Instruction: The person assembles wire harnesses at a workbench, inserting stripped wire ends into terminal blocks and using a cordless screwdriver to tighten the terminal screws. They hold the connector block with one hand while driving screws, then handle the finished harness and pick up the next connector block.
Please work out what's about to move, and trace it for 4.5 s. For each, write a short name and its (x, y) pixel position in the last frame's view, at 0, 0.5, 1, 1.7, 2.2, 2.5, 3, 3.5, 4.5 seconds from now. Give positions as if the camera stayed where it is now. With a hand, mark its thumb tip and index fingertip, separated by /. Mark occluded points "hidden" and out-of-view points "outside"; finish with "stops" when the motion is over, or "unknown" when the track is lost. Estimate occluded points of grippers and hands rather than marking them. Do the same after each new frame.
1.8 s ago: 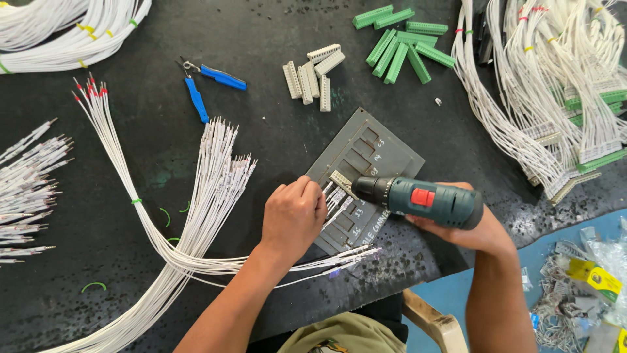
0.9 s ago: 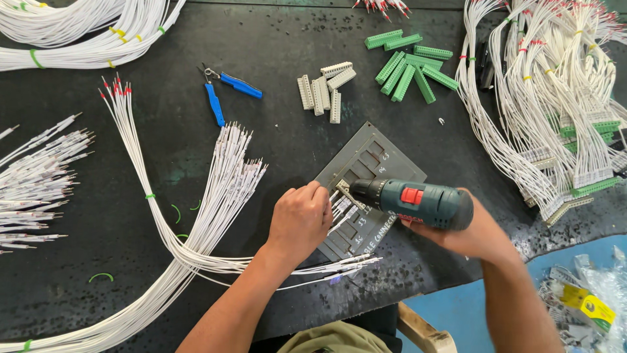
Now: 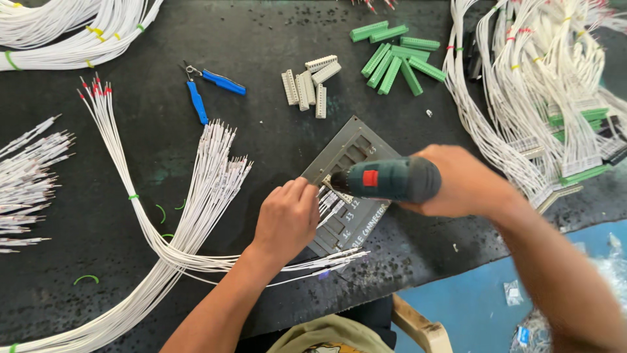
teal cordless screwdriver: (388, 180) (397, 191) (396, 191) (405, 192) (407, 192) (407, 192) (406, 192) (408, 193) (398, 184)
left hand: (317, 206)/(314, 204) (340, 261)/(334, 254) (334, 232)/(329, 229) (313, 206)/(307, 209) (313, 203)/(307, 207) (313, 201)/(307, 207) (316, 200)/(310, 206) (315, 200)/(310, 206) (334, 242)/(326, 240)
right hand: (399, 206)/(407, 189) (396, 217)/(394, 202) (392, 217)/(393, 201) (398, 217)/(400, 199) (400, 215)/(401, 197) (399, 216)/(400, 197) (399, 219)/(400, 203) (402, 223)/(401, 206) (405, 212)/(398, 195)

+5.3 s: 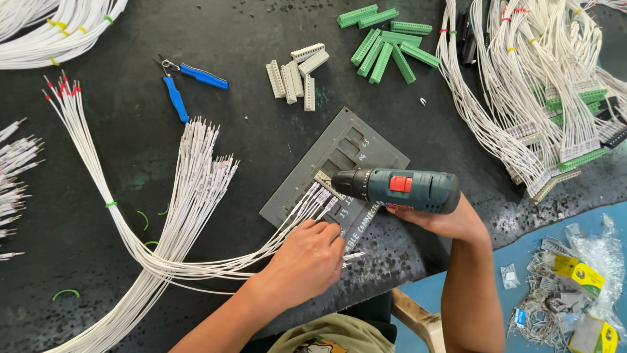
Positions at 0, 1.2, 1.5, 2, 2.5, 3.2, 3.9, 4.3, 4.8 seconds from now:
teal cordless screwdriver: (399, 187) (400, 190) (398, 191) (416, 201) (421, 212) (399, 198) (423, 204) (424, 199) (424, 204)
left hand: (338, 258)/(331, 257) (328, 223)/(319, 231) (328, 227)/(322, 231) (326, 222)/(322, 223) (326, 220)/(323, 217) (327, 219)/(323, 217) (352, 261)/(346, 255) (339, 248)/(338, 240) (326, 229)/(321, 228)
right hand: (395, 215)/(396, 197) (394, 217)/(396, 197) (392, 217)/(394, 202) (407, 232)/(405, 213) (415, 241)/(415, 226) (428, 216)/(413, 190) (418, 231)/(418, 211) (419, 226)/(417, 200) (417, 229)/(417, 209)

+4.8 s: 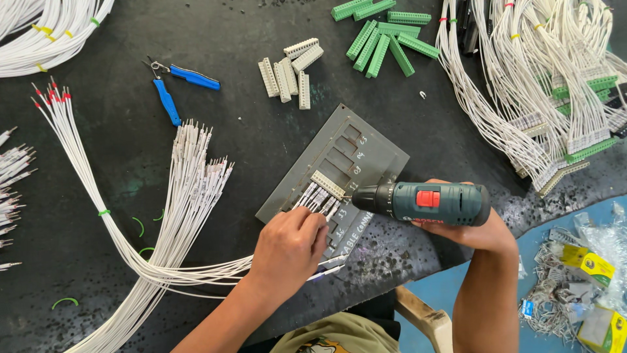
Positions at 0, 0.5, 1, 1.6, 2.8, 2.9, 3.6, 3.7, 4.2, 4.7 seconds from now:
teal cordless screwdriver: (425, 202) (426, 202) (428, 204) (428, 206) (421, 203) (420, 203) (406, 196) (399, 194) (390, 193) (414, 194)
left hand: (324, 231)/(319, 229) (315, 220)/(308, 225) (317, 219)/(310, 225) (313, 220)/(307, 224) (317, 217)/(312, 221) (318, 216)/(313, 221) (317, 215)/(312, 221) (317, 215)/(312, 220) (326, 238)/(321, 235) (323, 266)/(315, 265)
right hand: (419, 228)/(418, 207) (419, 228)/(418, 208) (419, 229)/(418, 210) (419, 231)/(417, 212) (414, 235)/(413, 215) (415, 236)/(414, 216) (422, 220)/(414, 197) (425, 214)/(414, 190) (421, 218)/(404, 189) (413, 221)/(411, 205)

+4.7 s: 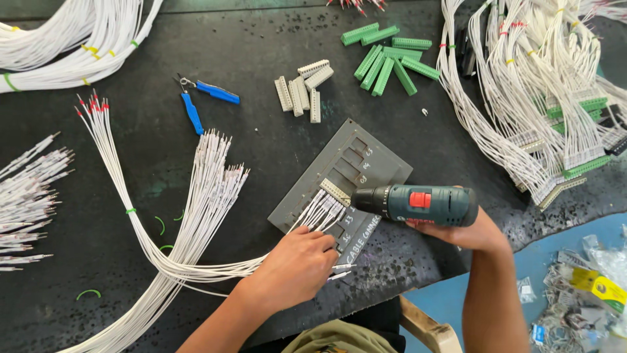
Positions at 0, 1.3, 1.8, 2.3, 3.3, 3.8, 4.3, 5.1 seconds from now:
teal cordless screwdriver: (417, 204) (423, 210) (421, 208) (412, 199) (378, 182) (404, 195) (403, 200) (404, 203)
left hand: (330, 270)/(322, 268) (309, 213)/(306, 217) (314, 209)/(309, 215) (314, 208)/(308, 215) (320, 225)/(318, 225) (338, 264)/(332, 259) (340, 242)/(335, 240) (330, 240)/(328, 240)
right hand: (417, 230)/(415, 215) (417, 232)/(415, 214) (420, 237)/(414, 218) (406, 229)/(405, 212) (401, 206)/(402, 185) (403, 222)/(399, 203) (398, 225)/(399, 207) (399, 226)/(399, 209)

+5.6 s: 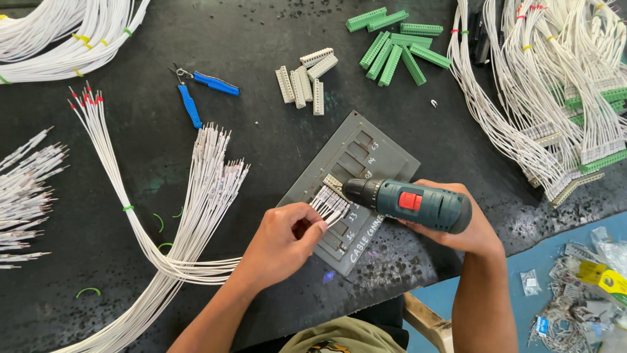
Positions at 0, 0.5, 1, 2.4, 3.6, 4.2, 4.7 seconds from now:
teal cordless screwdriver: (409, 203) (410, 201) (410, 202) (427, 201) (417, 199) (405, 187) (400, 175)
left hand: (322, 226)/(319, 231) (308, 207)/(301, 210) (306, 205)/(301, 207) (307, 202)/(301, 205) (312, 200)/(307, 203) stops
right hand: (404, 225)/(402, 208) (403, 225)/(403, 208) (409, 226)/(405, 210) (415, 227)/(415, 209) (407, 228)/(408, 212) (426, 213)/(411, 187) (439, 188)/(403, 144)

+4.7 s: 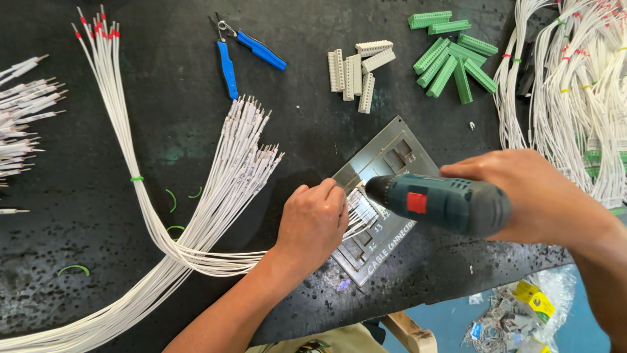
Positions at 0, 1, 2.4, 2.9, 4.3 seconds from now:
teal cordless screwdriver: (438, 202) (458, 191) (445, 196) stops
white wire bundle with red tips and green tie: (177, 252) (173, 255) (176, 265) stops
beige terminal block: (370, 196) (378, 206) (392, 256) hidden hidden
left hand: (343, 206)/(337, 208) (347, 213)/(339, 211) (357, 259)/(365, 247) (302, 334)/(298, 327) (301, 324)/(303, 317)
right hand: (472, 223)/(444, 169) (452, 218)/(464, 193) (401, 275)/(412, 252) outside/(378, 349) (345, 324)/(340, 321)

